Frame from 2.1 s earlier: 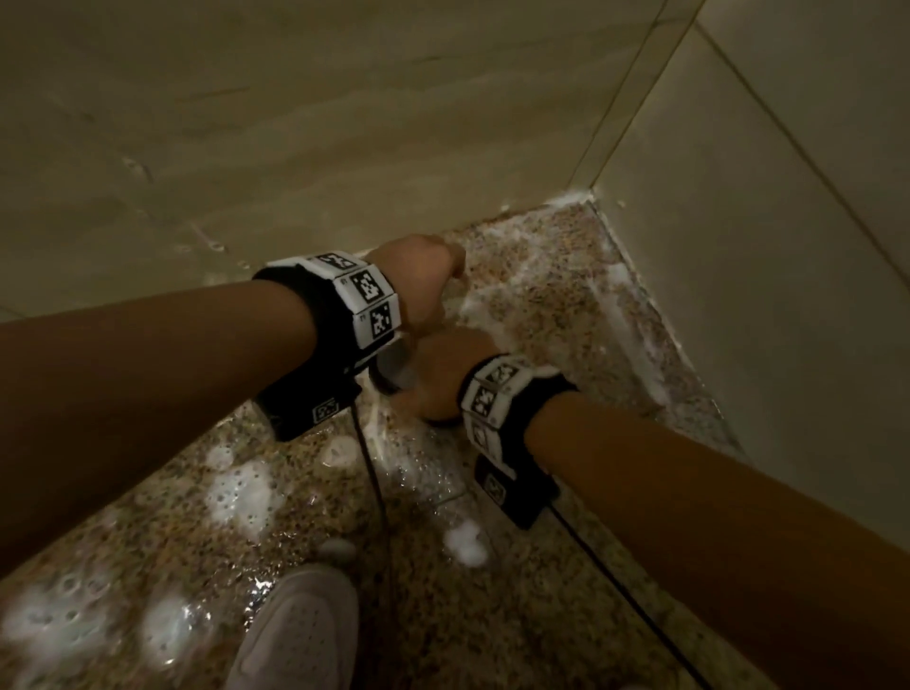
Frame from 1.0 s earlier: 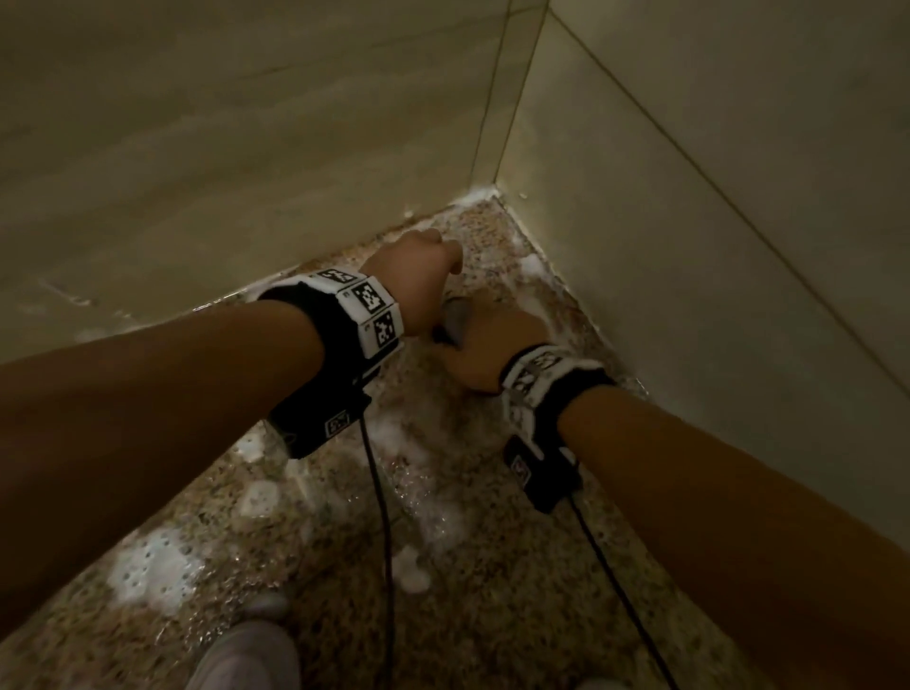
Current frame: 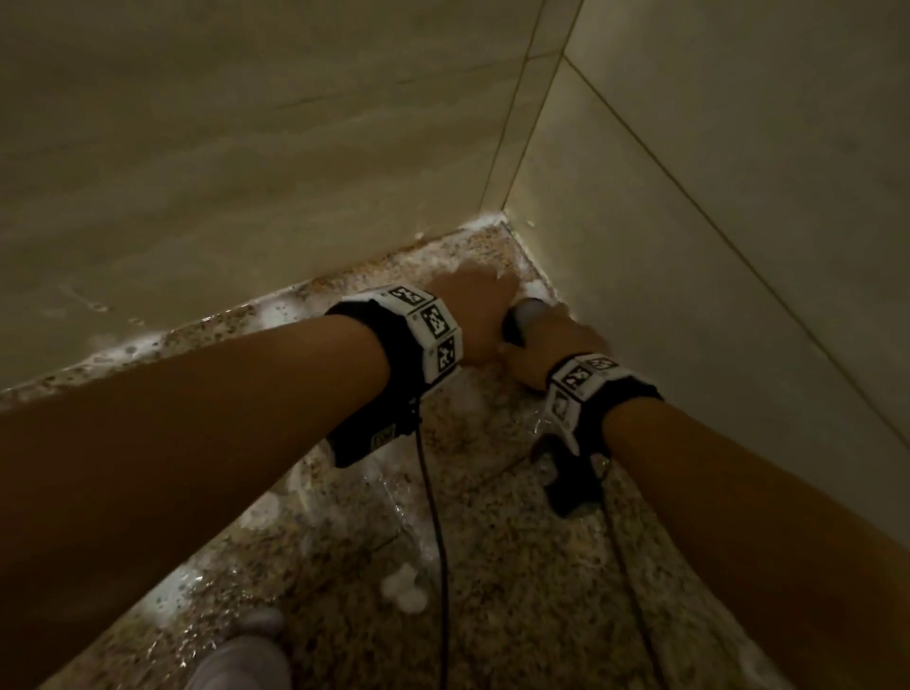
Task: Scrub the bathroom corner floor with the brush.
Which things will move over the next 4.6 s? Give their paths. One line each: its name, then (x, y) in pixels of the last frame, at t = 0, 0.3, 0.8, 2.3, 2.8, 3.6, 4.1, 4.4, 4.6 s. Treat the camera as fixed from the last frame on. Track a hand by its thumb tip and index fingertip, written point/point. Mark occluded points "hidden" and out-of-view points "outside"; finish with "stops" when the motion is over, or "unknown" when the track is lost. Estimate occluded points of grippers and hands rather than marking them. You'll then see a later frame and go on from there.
grey and black scrub brush: (526, 320) (537, 364) (538, 345) (558, 356) (554, 284) (431, 332) (456, 289) (411, 301) (378, 348)
left hand: (491, 337)/(509, 284) (460, 336)/(475, 288) (519, 361)/(533, 328) (567, 327)/(554, 321) (511, 310)/(521, 316) (431, 262)/(441, 255) (398, 264)/(406, 253) (402, 306)/(407, 264) (373, 269)/(385, 229)
right hand: (502, 344)/(519, 325) (522, 379)/(552, 363) (519, 369)/(557, 336) (553, 376)/(570, 318) (557, 305)/(560, 273) (435, 340)/(431, 294) (447, 314)/(465, 263) (401, 313)/(411, 286) (377, 373)/(374, 310)

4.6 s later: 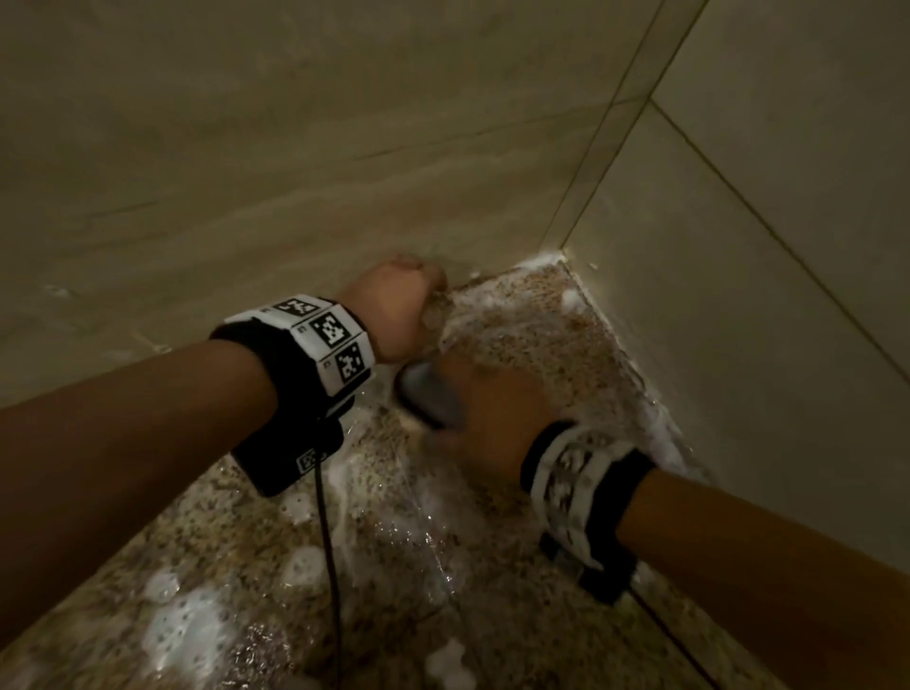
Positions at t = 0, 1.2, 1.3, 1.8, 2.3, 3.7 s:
grey and black scrub brush: (431, 397) (443, 366) (484, 314) (533, 266) (534, 292) (497, 458)
left hand: (432, 316)/(445, 273) (474, 296)/(451, 305) (482, 294)/(468, 293) (502, 302)/(497, 297) (497, 315)/(493, 309) (480, 440)/(480, 411)
right hand: (430, 424)/(429, 355) (442, 364)/(451, 335) (470, 340)/(482, 304) (529, 284)/(556, 251) (513, 313)/(558, 267) (487, 493)/(495, 454)

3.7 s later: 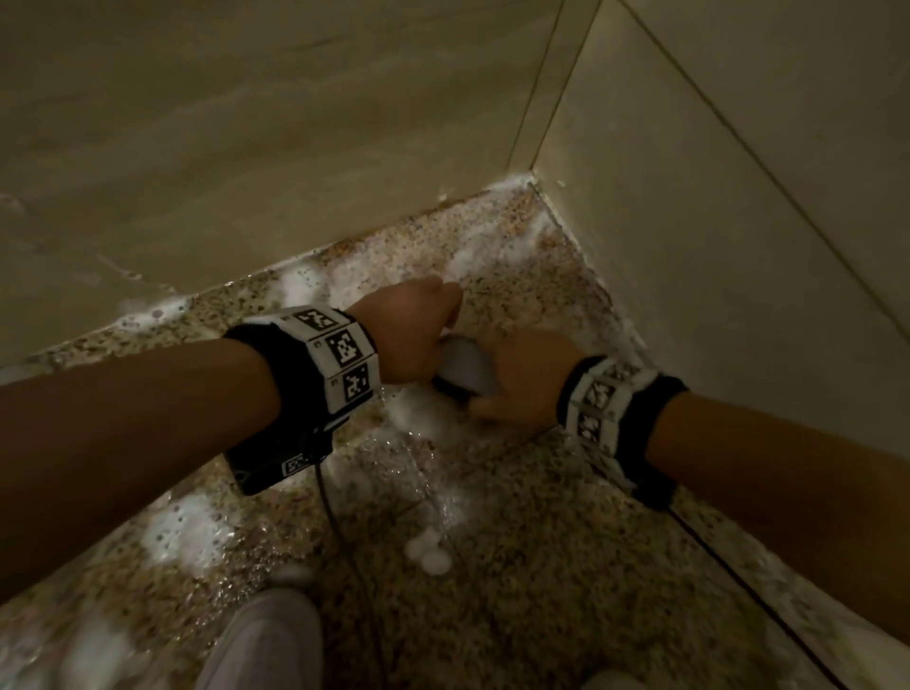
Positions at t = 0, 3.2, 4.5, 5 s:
grey and black scrub brush: (466, 368) hidden (530, 558) (587, 504)
left hand: (449, 350)/(447, 322) (717, 436)/(703, 430) (518, 557)/(507, 524) (589, 511)/(575, 477)
right hand: (457, 400)/(465, 367) (657, 470)/(659, 491) (511, 588)/(536, 548) (569, 518)/(601, 476)

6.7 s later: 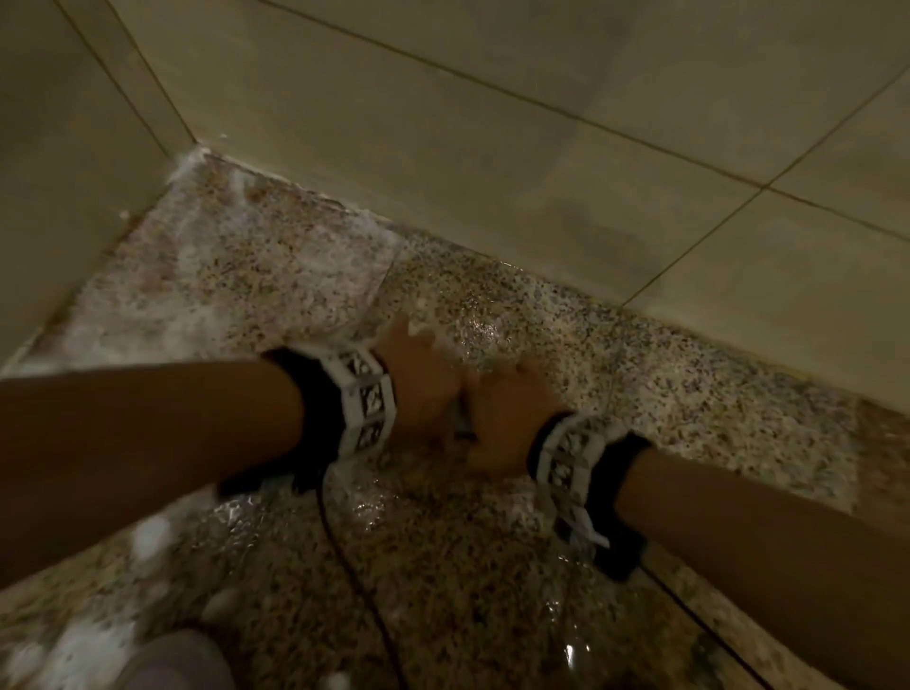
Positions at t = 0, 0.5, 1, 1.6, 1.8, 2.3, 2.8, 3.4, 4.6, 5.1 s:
grey and black scrub brush: (462, 413) (477, 386) (488, 436) (488, 386) (490, 345) (468, 335) (461, 296) (452, 253) (542, 310) (552, 331)
left hand: (451, 422)/(438, 401) (472, 397)/(456, 371) (476, 452)/(455, 407) (488, 384)/(470, 348) (493, 354)/(477, 323) (469, 328)/(462, 294) (402, 322)/(400, 298) (447, 249)/(449, 209) (512, 309)/(500, 278) (536, 334)/(525, 318)
right hand: (448, 434)/(459, 395) (461, 406)/(483, 356) (472, 466)/(483, 398) (473, 405)/(490, 342) (477, 373)/(497, 317) (465, 338)/(477, 305) (439, 328)/(446, 302) (456, 268)/(472, 247) (533, 334)/(556, 314) (529, 350)/(552, 310)

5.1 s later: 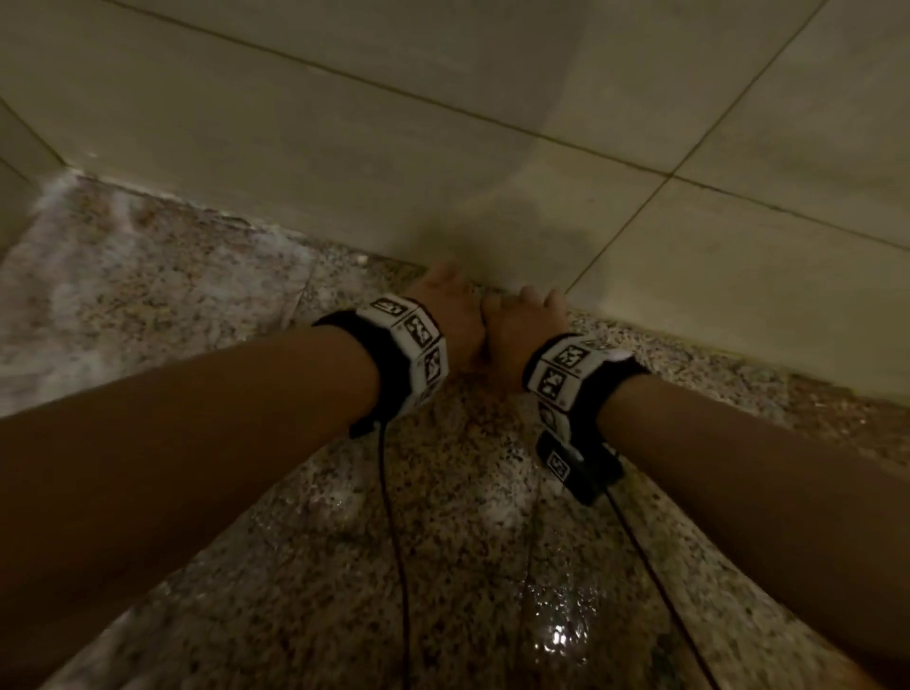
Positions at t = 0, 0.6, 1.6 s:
grey and black scrub brush: (485, 339) (493, 429) (428, 461)
left hand: (467, 345)/(456, 328) (486, 437)/(477, 394) (408, 455)/(401, 426)
right hand: (463, 362)/(485, 315) (482, 448)/(494, 403) (416, 494)/(426, 452)

